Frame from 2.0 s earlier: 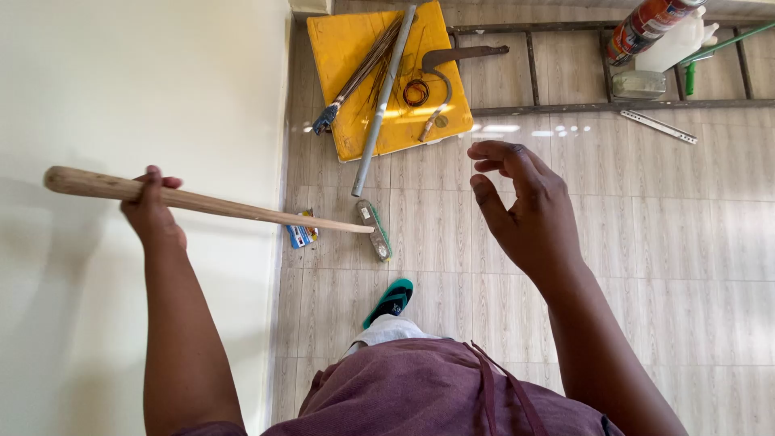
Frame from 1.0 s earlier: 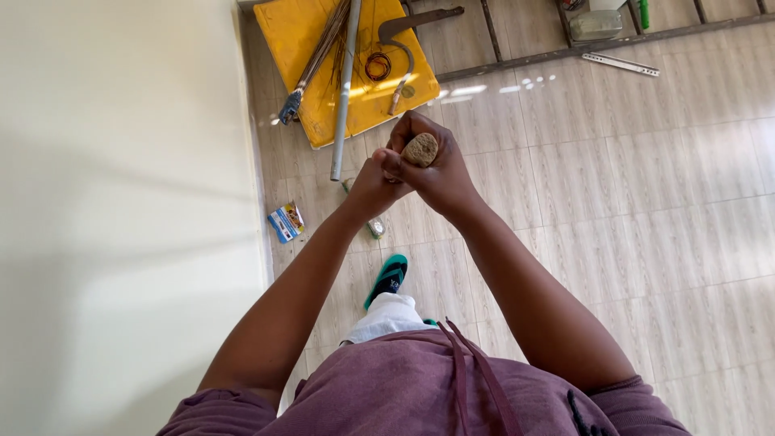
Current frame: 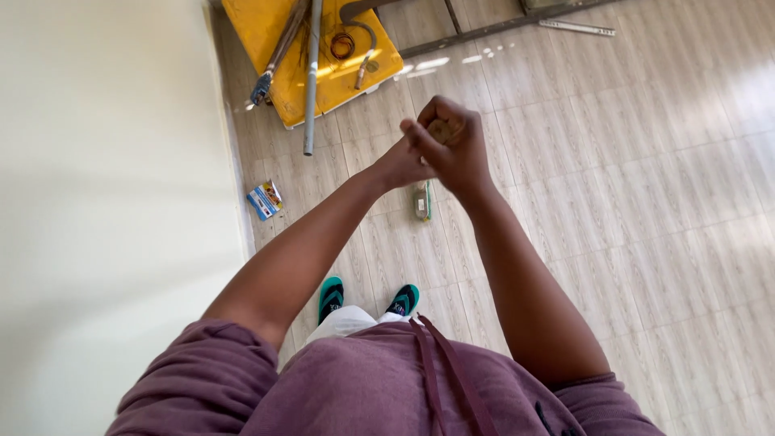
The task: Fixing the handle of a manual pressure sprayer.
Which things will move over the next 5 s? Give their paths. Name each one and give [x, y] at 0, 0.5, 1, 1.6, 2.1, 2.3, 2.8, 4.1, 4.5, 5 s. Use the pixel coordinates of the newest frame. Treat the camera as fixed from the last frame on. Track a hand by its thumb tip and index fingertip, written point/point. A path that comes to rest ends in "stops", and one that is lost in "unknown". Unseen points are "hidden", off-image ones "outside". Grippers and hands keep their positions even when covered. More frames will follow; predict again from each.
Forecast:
wooden-handled broom: [434, 148] [423, 156] [400, 171] [379, 191] [374, 189] [366, 189] [359, 159] [338, 183] [327, 232] [376, 248]
left hand: [446, 176]/[453, 149] [441, 164]/[448, 154] [415, 190]/[408, 183] [415, 192]/[412, 192] [384, 209]/[372, 206] [377, 206]/[374, 200] [396, 163]/[403, 137] [364, 206]/[359, 197] [334, 245]/[334, 238] [394, 259]/[394, 253]
right hand: [403, 123]/[420, 134] [407, 129]/[404, 141] [437, 122]/[430, 146] [353, 159]/[352, 177] [418, 148]/[404, 165] [409, 151]/[397, 169] [361, 98]/[355, 119] [356, 132]/[342, 151] [376, 225]/[361, 237] [419, 242]/[397, 261]

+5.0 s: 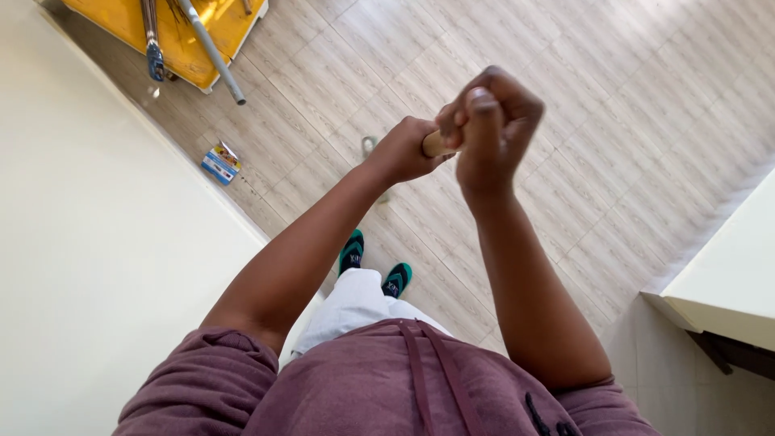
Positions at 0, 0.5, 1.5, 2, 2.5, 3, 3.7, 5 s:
wooden-handled broom: [432, 145] [417, 170] [583, 40] outside outside outside outside outside
left hand: [449, 153]/[445, 149] [441, 173]/[441, 161] [582, 54]/[566, 54] [761, 39]/outside outside outside outside outside
right hand: [481, 91]/[470, 126] [437, 114]/[430, 136] outside/[603, 4] outside outside outside outside outside

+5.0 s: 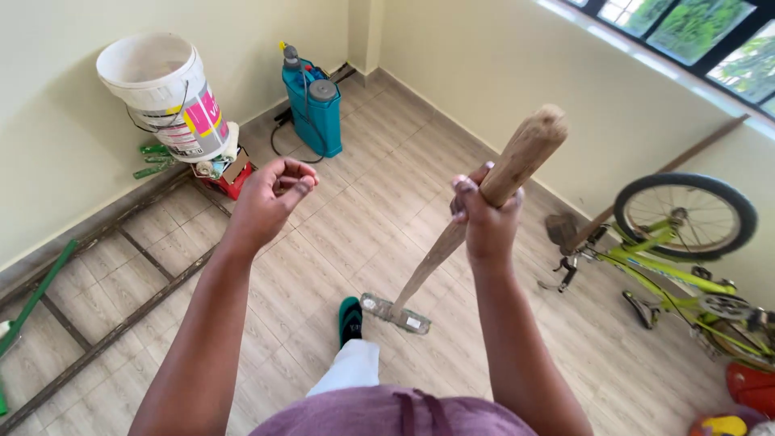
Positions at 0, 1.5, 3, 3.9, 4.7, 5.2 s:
wooden-handled broom: [458, 230] outside outside outside outside outside
left hand: [311, 174]/[311, 172] outside outside outside outside outside
right hand: [459, 180]/[470, 189] outside outside outside outside outside

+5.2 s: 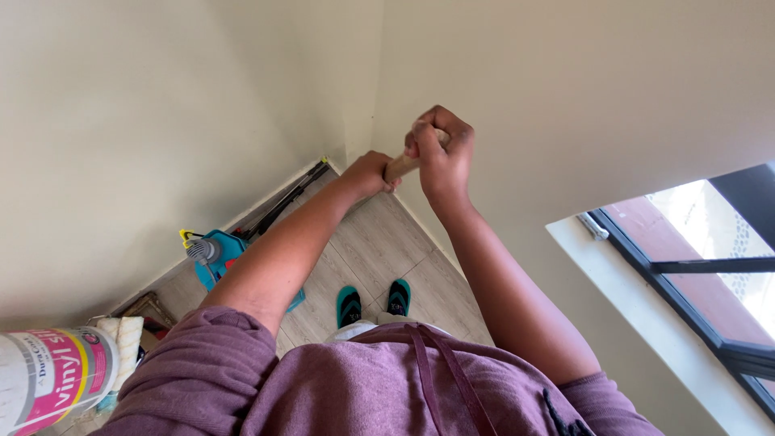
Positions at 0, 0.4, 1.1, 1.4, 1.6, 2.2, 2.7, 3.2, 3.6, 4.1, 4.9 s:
wooden-handled broom: [398, 167] [422, 164] [422, 168] [400, 170] [394, 174] [426, 184] [419, 176] [418, 185] [418, 178] [435, 187] [475, 203]
left hand: [395, 192]/[395, 185] [413, 181]/[413, 176] [405, 189]/[406, 183] [390, 197]/[389, 189] [377, 189]/[382, 187] [408, 208]/[414, 203] [404, 192]/[407, 188] [404, 211]/[410, 204] [411, 201]/[413, 194] [439, 202]/[432, 203] [475, 212]/[464, 203]
right hand: [421, 126]/[417, 137] [458, 130]/[456, 139] [464, 135]/[457, 144] [437, 133]/[423, 136] [423, 138]/[421, 159] [464, 132]/[466, 155] [459, 152]/[458, 168] [450, 126]/[453, 155] [453, 111]/[454, 140] [472, 132]/[471, 162] [521, 178]/[513, 198]

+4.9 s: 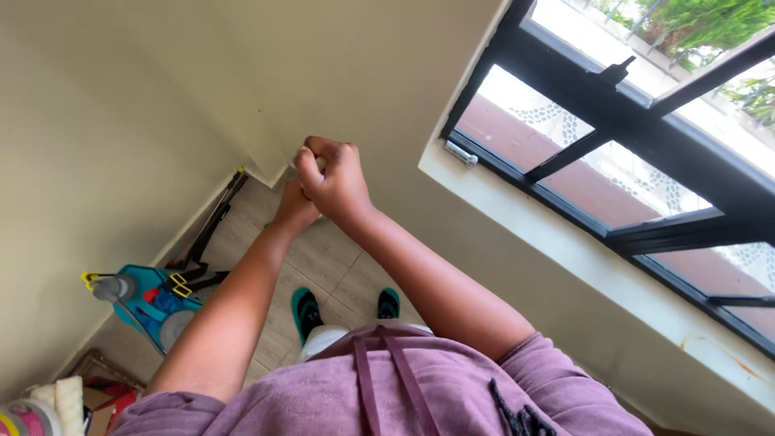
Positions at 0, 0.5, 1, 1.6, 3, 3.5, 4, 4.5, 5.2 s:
wooden-handled broom: [309, 184] [308, 197] [286, 216] [250, 223] [303, 221] [288, 216] [297, 213] [349, 199] [490, 196]
left hand: [337, 189]/[330, 182] [334, 189]/[327, 186] [319, 213]/[314, 207] [282, 210]/[282, 210] [334, 226]/[326, 231] [320, 197]/[317, 188] [329, 214]/[319, 223] [375, 189]/[371, 196] [482, 194]/[481, 192]
right hand: [303, 150]/[310, 172] [287, 139]/[302, 162] [240, 160]/[253, 182] [215, 202]/[230, 218] [272, 151]/[278, 176] [247, 179]/[264, 196] [264, 146]/[278, 171] [332, 156]/[342, 175] [521, 147]/[531, 167]

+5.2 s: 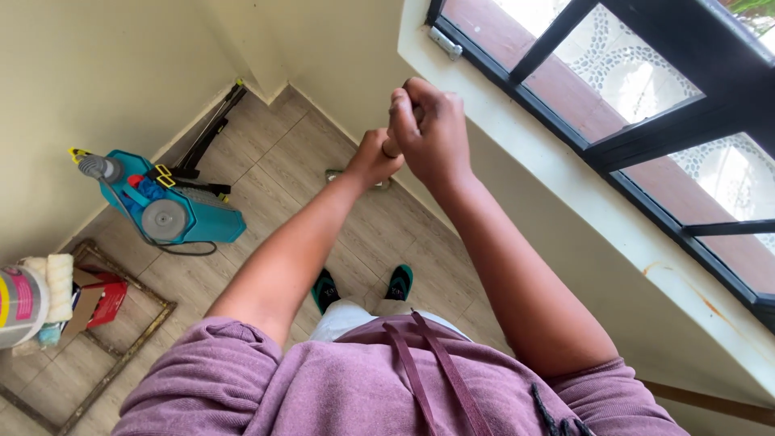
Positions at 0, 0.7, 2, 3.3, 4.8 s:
wooden-handled broom: [390, 148] [360, 140] [143, 234] [170, 256] [469, 233]
left hand: [401, 146]/[401, 144] [387, 149]/[377, 154] [201, 200]/[209, 186] [212, 257]/[213, 252] [482, 223]/[476, 193]
right hand: [397, 92]/[410, 118] [358, 40]/[363, 74] [40, 248]/[77, 252] [84, 196]/[107, 219] [521, 140]/[525, 149]

